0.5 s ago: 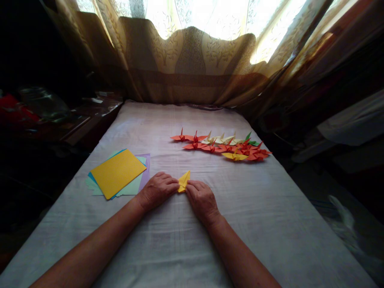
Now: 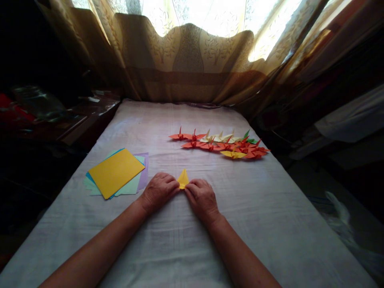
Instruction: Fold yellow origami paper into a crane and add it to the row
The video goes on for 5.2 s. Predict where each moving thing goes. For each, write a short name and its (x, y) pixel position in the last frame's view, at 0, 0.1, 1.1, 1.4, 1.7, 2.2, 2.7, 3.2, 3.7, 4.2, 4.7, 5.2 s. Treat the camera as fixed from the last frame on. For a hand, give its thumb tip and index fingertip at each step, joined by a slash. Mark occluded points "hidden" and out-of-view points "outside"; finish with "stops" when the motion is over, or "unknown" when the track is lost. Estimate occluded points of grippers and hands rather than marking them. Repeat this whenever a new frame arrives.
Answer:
left hand: (179, 189)/(176, 190) (179, 190)/(176, 190) (179, 183)/(175, 185) (178, 183)/(176, 184) (178, 183)/(176, 184) (176, 183)/(176, 184) (177, 185)/(179, 180) (177, 183)/(178, 180) (171, 180)/(175, 171) (173, 180)/(177, 181) (170, 191)/(178, 190) (178, 193)/(182, 180)
right hand: (186, 188)/(185, 191) (186, 188)/(185, 191) (188, 184)/(189, 186) (189, 182)/(190, 185) (190, 182)/(190, 184) (189, 182)/(189, 182) (191, 187)/(186, 186) (188, 182)/(187, 174) (192, 182)/(188, 174) (196, 180)/(191, 171) (191, 183)/(182, 173) (192, 184)/(183, 179)

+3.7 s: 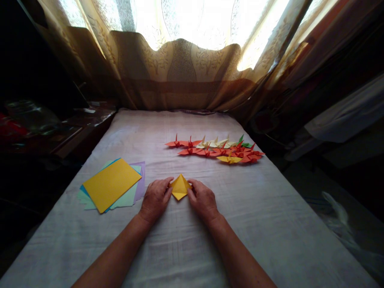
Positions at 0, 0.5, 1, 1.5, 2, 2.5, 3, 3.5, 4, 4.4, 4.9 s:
folded yellow origami paper: (180, 187) (183, 186) (183, 193) (183, 195) (185, 195) (184, 194) (178, 193) stops
left hand: (170, 188)/(173, 179) (171, 189)/(175, 189) (169, 200)/(177, 198) (176, 202)/(180, 187) (175, 198)/(176, 199) (172, 195)/(175, 192) (169, 190)/(173, 181) (171, 186)/(178, 181) (172, 192)/(178, 186) (171, 201)/(174, 194) (178, 201)/(178, 200)
right hand: (191, 189)/(187, 181) (194, 187)/(189, 178) (190, 190)/(180, 180) (190, 191)/(181, 186) (194, 190)/(186, 186) (193, 191)/(190, 190) (188, 191)/(183, 186) (185, 196)/(181, 189) (186, 199)/(185, 195) (188, 189)/(185, 185) (186, 185)/(182, 181)

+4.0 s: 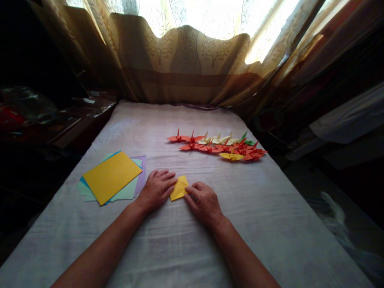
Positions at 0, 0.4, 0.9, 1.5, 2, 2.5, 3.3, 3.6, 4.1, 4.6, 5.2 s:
folded yellow origami paper: (179, 188) (179, 189) (180, 186) (180, 186) (176, 186) (175, 186) (173, 185) (174, 183) (172, 183) (172, 183) (175, 185)
left hand: (173, 187)/(179, 182) (171, 196)/(174, 189) (178, 196)/(178, 195) (174, 191)/(175, 190) (169, 181)/(168, 181) (168, 181)/(168, 180) (169, 176)/(169, 177) (167, 175)/(167, 177) (165, 174)/(165, 176) (167, 174)/(167, 173) (177, 181)/(172, 172)
right hand: (186, 194)/(185, 191) (188, 185)/(185, 180) (186, 181)/(182, 177) (190, 190)/(185, 188) (186, 194)/(183, 194) (181, 182)/(180, 174) (180, 177)/(180, 177) (182, 178)/(181, 180) (177, 178)/(177, 180) (177, 175)/(174, 174) (178, 177)/(175, 177)

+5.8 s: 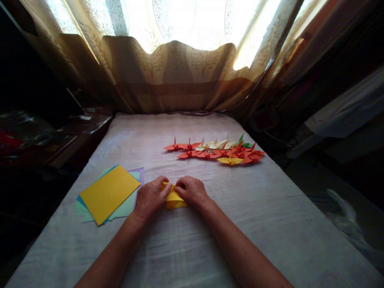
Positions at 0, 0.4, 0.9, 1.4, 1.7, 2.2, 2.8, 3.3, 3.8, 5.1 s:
left hand: (168, 184)/(166, 183) (168, 180)/(165, 188) (166, 177)/(162, 190) (161, 191)/(170, 194) (158, 196)/(174, 202) (166, 193)/(174, 184) (168, 198)/(170, 190) (168, 199)/(172, 189) (166, 197)/(170, 188) (169, 191)/(171, 187)
right hand: (177, 187)/(176, 188) (176, 186)/(176, 187) (178, 184)/(176, 186) (174, 202)/(176, 205) (174, 203)/(173, 202) (178, 201)/(176, 204) (173, 199)/(175, 196) (174, 195)/(175, 204) (173, 193)/(170, 187) (179, 185)/(174, 184)

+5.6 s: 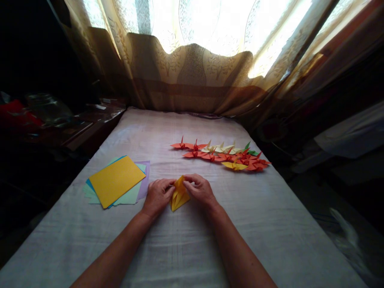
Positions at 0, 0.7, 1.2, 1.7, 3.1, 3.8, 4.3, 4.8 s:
left hand: (173, 188)/(178, 183) (174, 187)/(178, 184) (175, 188)/(177, 185) (174, 188)/(175, 185) (174, 186)/(173, 190) (172, 194)/(177, 189) (179, 210)/(182, 192) (180, 212)/(182, 193)
right hand: (184, 182)/(181, 179) (178, 184)/(180, 178) (183, 176)/(182, 181) (186, 173)/(184, 179) (183, 177)/(181, 180) (182, 178)/(180, 180) (182, 177)/(179, 179) (182, 173)/(183, 182)

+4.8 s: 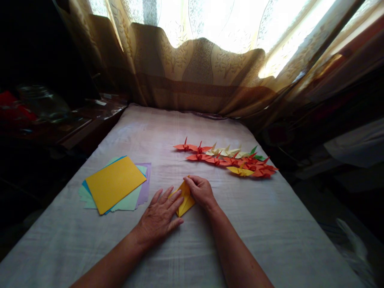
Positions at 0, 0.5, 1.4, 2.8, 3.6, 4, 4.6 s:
folded yellow origami paper: (185, 200) (185, 199) (180, 202) (182, 200) (179, 201) stops
left hand: (182, 220)/(184, 199) (180, 219)/(184, 199) (176, 195)/(178, 192) (178, 191)/(175, 194) (179, 192)/(183, 184) (176, 186)/(182, 183) (179, 186)/(185, 179)
right hand: (185, 177)/(186, 187) (185, 177)/(185, 185) (187, 197)/(182, 193) (188, 192)/(187, 194) (183, 205)/(177, 198) (182, 213)/(175, 202) (180, 214)/(175, 202)

